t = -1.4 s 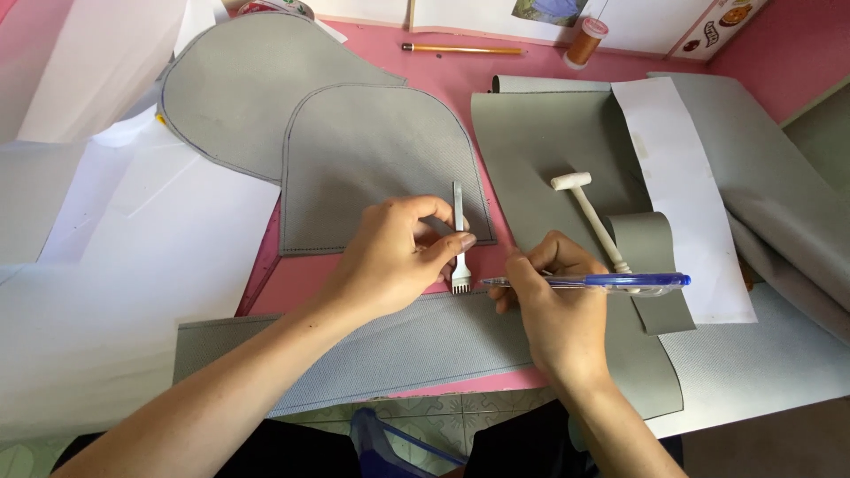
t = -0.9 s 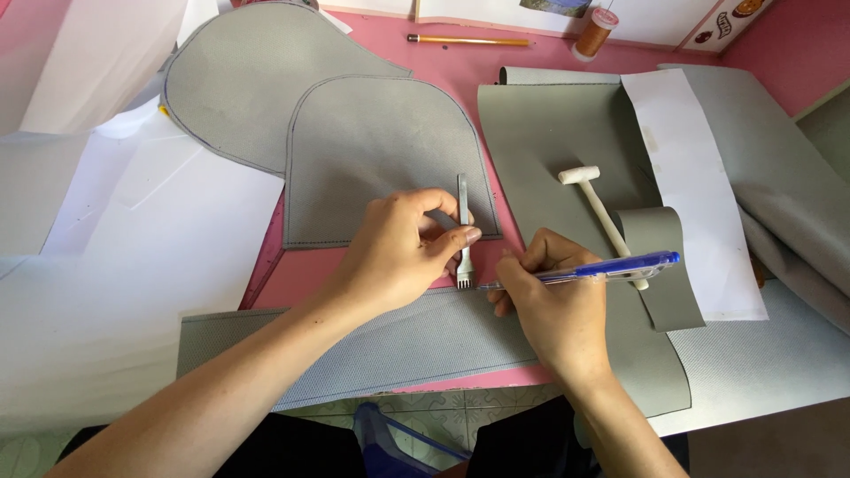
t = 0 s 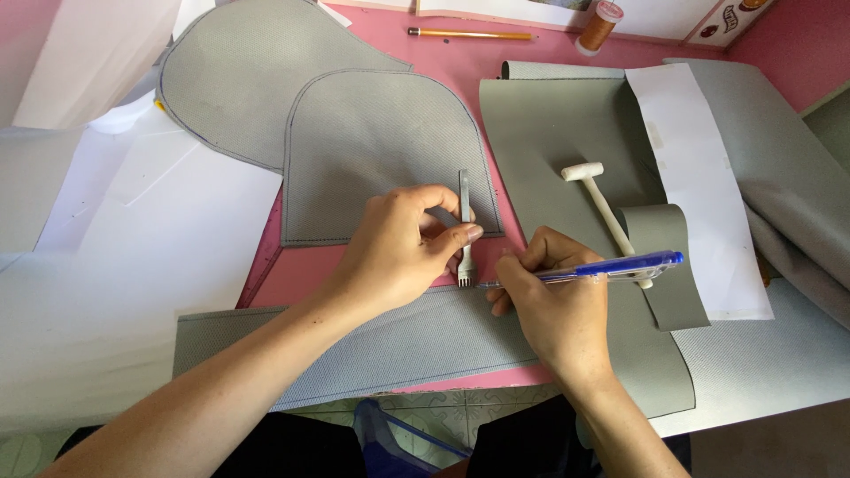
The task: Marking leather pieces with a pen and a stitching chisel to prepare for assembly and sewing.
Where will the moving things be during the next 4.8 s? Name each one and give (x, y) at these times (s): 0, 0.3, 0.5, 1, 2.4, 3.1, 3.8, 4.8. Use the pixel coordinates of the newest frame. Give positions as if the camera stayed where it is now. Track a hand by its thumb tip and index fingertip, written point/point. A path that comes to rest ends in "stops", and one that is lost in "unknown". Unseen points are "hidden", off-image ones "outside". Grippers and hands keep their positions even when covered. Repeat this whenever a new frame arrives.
left hand: (466, 230)/(467, 219) (466, 230)/(467, 219) (467, 231)/(468, 222) (465, 231)/(467, 222) (466, 232)/(467, 224) (466, 232)/(467, 224) (464, 231)/(466, 222) (480, 231)/(454, 240)
right hand: (506, 264)/(510, 286) (507, 265)/(511, 288) (507, 264)/(507, 287) (504, 263)/(508, 286) (493, 257)/(498, 286) stops

